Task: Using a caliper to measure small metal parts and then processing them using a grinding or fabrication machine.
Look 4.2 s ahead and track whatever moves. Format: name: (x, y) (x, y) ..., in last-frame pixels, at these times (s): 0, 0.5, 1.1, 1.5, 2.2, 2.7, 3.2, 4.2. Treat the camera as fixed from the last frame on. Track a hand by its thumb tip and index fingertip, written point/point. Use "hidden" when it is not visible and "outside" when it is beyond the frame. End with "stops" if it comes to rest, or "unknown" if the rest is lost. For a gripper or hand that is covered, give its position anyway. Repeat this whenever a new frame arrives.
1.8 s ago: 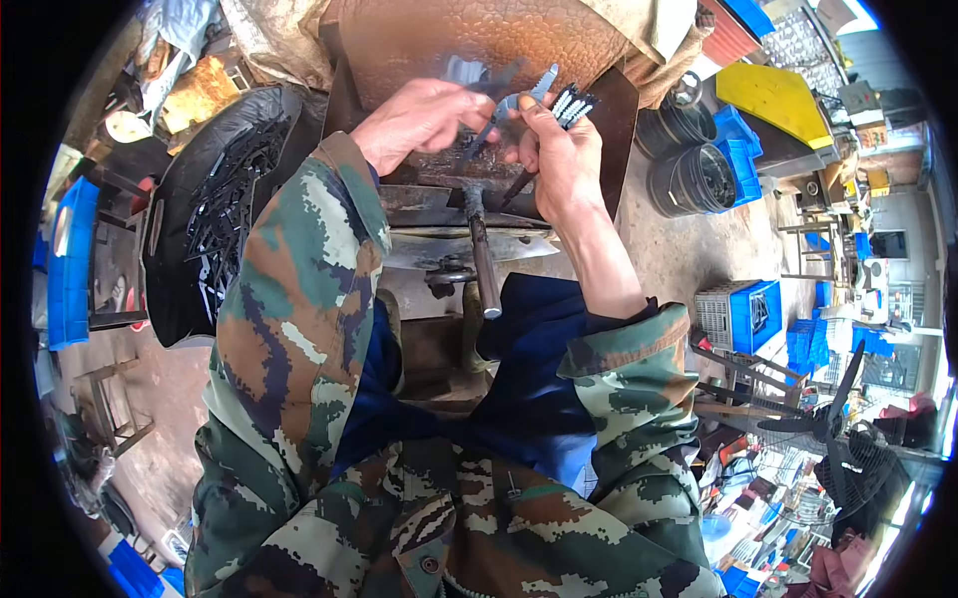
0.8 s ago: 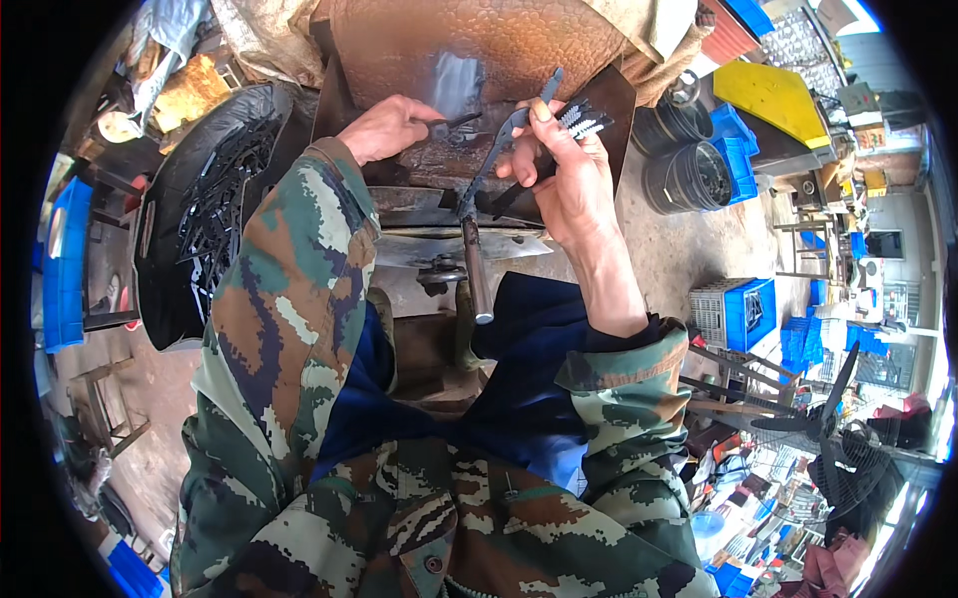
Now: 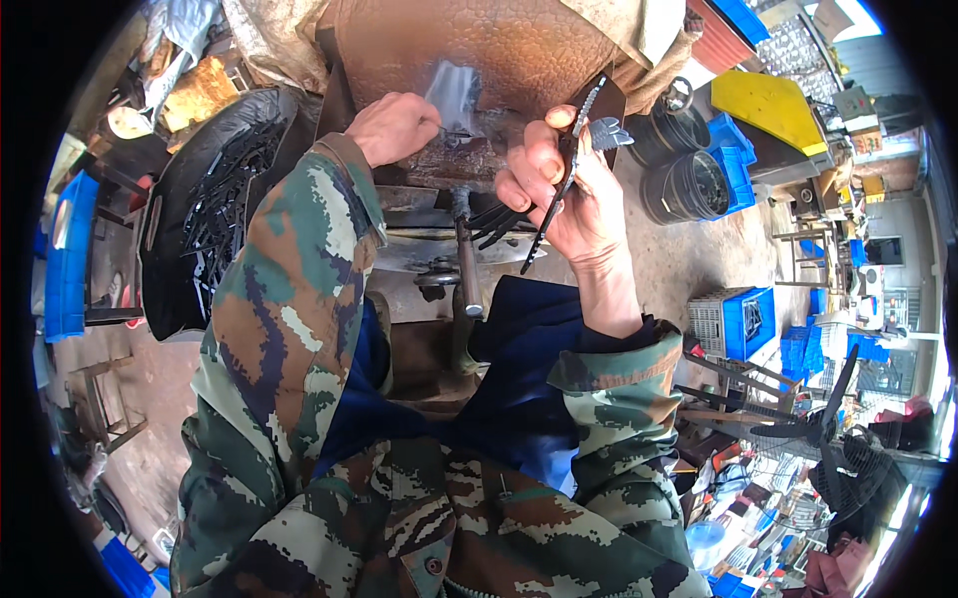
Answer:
bunch of dark metal plier halves: (545, 185) (530, 187) (463, 256) (491, 220) (521, 52) (515, 45) stops
steel machine lever: (467, 262) (467, 262) (468, 263) (477, 215) (496, 9) (495, 3) (505, 4) (504, 3)
steel plier half: (567, 164) (521, 147) hidden hidden hidden hidden hidden hidden
left hand: (427, 128)/(430, 122) (432, 98)/(434, 96) (413, 102)/(419, 100) (435, 83)/(444, 78) (420, 91)/(426, 86) (291, 103)/(301, 92) (249, 226)/(235, 205) (218, 189)/(215, 181)
right hand: (593, 139)/(558, 112) (540, 129)/(515, 138) (475, 271)/(457, 238) (459, 227)/(469, 199) (495, 24)/(506, 30) (485, 22)/(494, 28) stops

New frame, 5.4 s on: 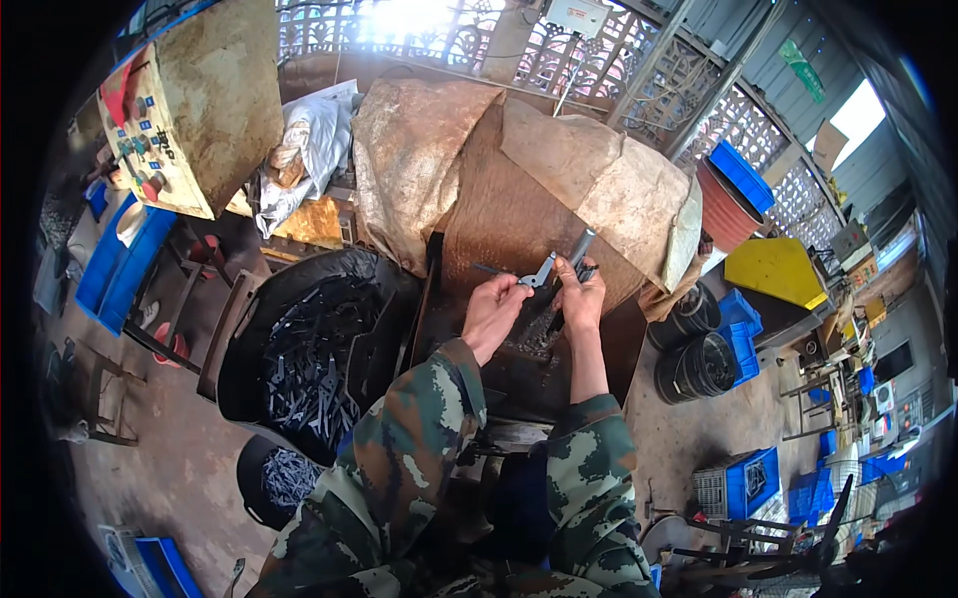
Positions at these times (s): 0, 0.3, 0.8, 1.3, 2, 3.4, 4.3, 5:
bunch of dark metal plier halves: (575, 289) (574, 292) (574, 291) (573, 290) (575, 291) (574, 288) (571, 302) (520, 443)
steel machine lever: (572, 263) (573, 264) (571, 262) (572, 260) (573, 261) (575, 260) (572, 278) (523, 451)
steel plier half: (525, 280) (534, 282) (535, 279) (531, 275) (530, 272) hidden (521, 266) (518, 304)
right hand: (558, 258)/(563, 261) (560, 261)/(563, 262) (561, 264)/(561, 264) (558, 258)/(562, 264) (558, 257)/(563, 261) (559, 257)/(561, 264) (559, 270)/(563, 273) (534, 453)/(514, 429)

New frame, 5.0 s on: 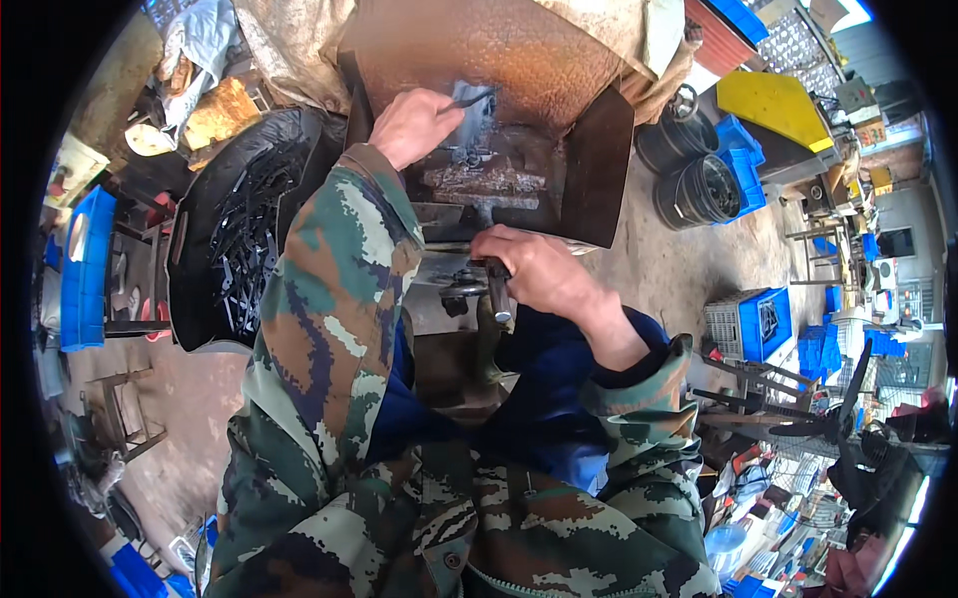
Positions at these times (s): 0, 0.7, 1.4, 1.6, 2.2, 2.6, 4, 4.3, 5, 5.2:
bunch of dark metal plier halves: (494, 269) (564, 166) (569, 165) (572, 165) (586, 168) (600, 174) (551, 148) (530, 86) (534, 78) (533, 74)
steel machine lever: (495, 278) (496, 274) (496, 274) (496, 274) (496, 274) (496, 274) (525, 110) (507, 49) (509, 60) (511, 60)
steel plier half: hidden (484, 113) (543, 129) (549, 131) (579, 129) hidden hidden hidden hidden hidden
steel plier half: (460, 103) (467, 100) (466, 110) (455, 140) (460, 157) hidden hidden hidden hidden hidden
left hand: (457, 114)/(449, 119) (466, 113)/(468, 124) (456, 117)/(461, 124) (439, 136)/(444, 140) (438, 156)/(451, 150) (446, 146)/(449, 140) (449, 90)/(447, 90) (446, 89)/(447, 86) (445, 95)/(445, 94) (442, 96)/(441, 95)
right hand: (513, 280)/(482, 253) (542, 133)/(542, 129) (562, 116)/(558, 126) (580, 116)/(571, 127) (615, 117)/(602, 120) (604, 127)/(604, 133) (504, 113)/(520, 106) (500, 50)/(517, 56) (509, 36)/(521, 39) (507, 35)/(519, 38)

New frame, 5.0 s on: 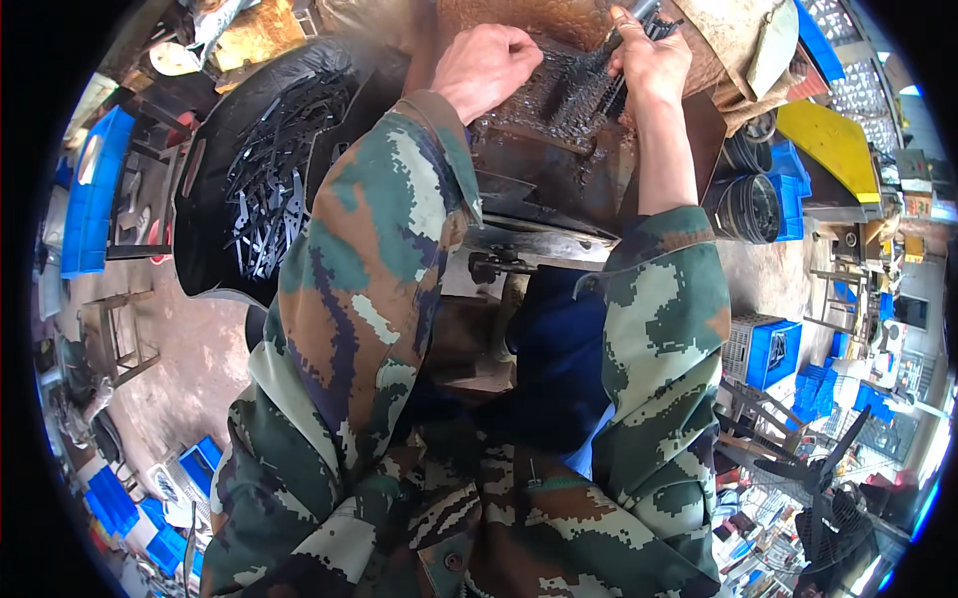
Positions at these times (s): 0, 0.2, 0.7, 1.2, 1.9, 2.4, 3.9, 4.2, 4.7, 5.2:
steel machine lever: (617, 37) (618, 38) (618, 43) (605, 37) (611, 42) (609, 44) (607, 53) (618, 61) stops
left hand: (533, 56)/(530, 54) (529, 55)/(525, 54) (529, 60)/(521, 59) (525, 59)/(518, 58) (533, 62)/(524, 60) (537, 65)/(528, 63) (542, 85)/(538, 82) (546, 88)/(542, 84) (545, 89)/(541, 85) (555, 96)/(550, 90)

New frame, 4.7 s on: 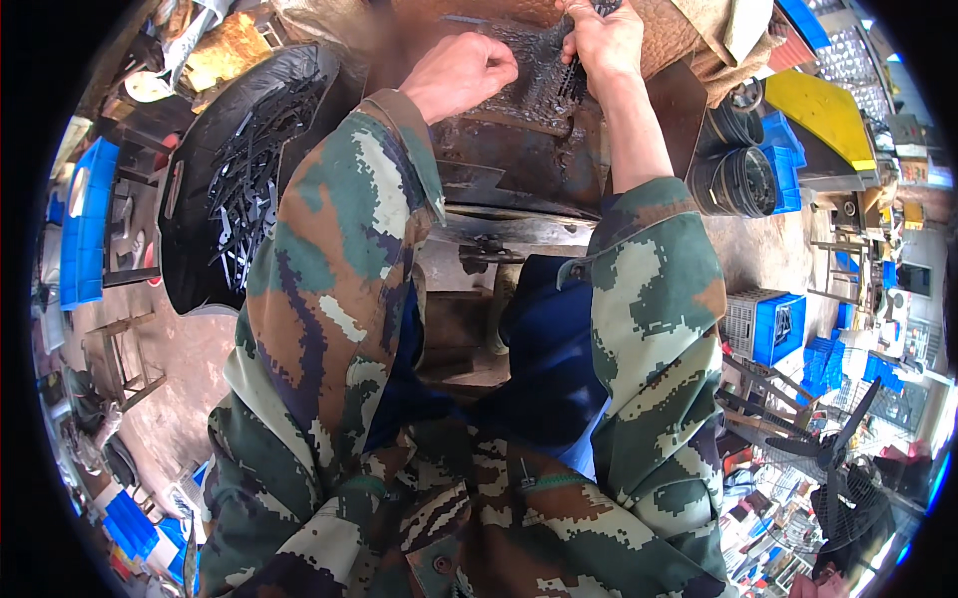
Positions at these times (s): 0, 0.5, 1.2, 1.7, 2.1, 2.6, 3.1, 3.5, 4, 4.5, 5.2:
bunch of dark metal plier halves: (588, 42) (594, 46) (594, 49) (587, 45) (586, 45) (584, 46) (613, 45) (603, 52) (569, 191) (549, 224) (618, 127)
steel machine lever: (570, 30) (576, 34) (578, 37) (571, 33) (570, 34) (568, 34) (595, 28) (588, 8) (563, 220) (536, 261) (531, 255)

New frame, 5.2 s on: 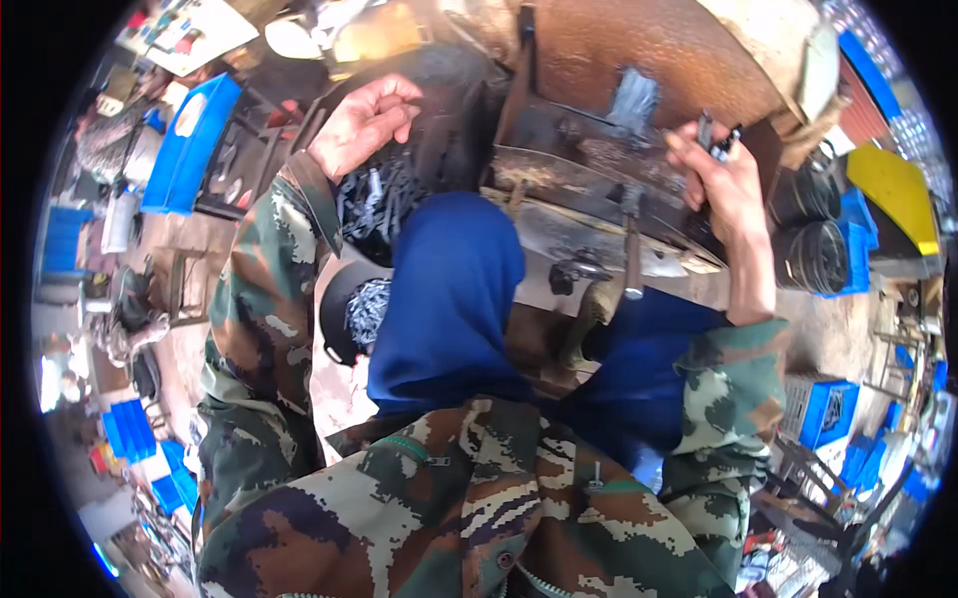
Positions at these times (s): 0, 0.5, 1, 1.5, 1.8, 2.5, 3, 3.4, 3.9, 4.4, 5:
bunch of dark metal plier halves: (713, 164) (734, 183) (719, 177) (729, 177) (727, 180) (743, 188) (739, 173) (722, 168) (737, 173) (727, 186) (707, 163)
steel plier half: hidden hidden hidden hidden (633, 142) (633, 142) (633, 142) (678, 100) (700, 127) (700, 138) hidden
steel plier half: hidden (627, 99) (610, 116) (600, 88) (594, 99) hidden hidden (620, 78) (634, 92) (618, 130) hidden
left hand: (400, 117)/(416, 104) (622, 108)/(612, 101) (606, 124)/(604, 127) (605, 95)/(591, 96) (592, 104)/(585, 102) (547, 122)/(554, 115) (545, 90)/(551, 77) (625, 96)/(623, 95) (627, 88)/(634, 89) (602, 131)/(611, 134) (623, 126)/(620, 120)
right hand: (673, 140)/(683, 137) (718, 137)/(723, 144) (702, 128)/(704, 133) (706, 153)/(715, 155) (705, 152)/(711, 154) (713, 163)/(723, 165) (708, 148)/(714, 157) (722, 122)/(718, 123) (743, 126)/(738, 132) (746, 131)/(734, 142) (743, 122)/(736, 128)

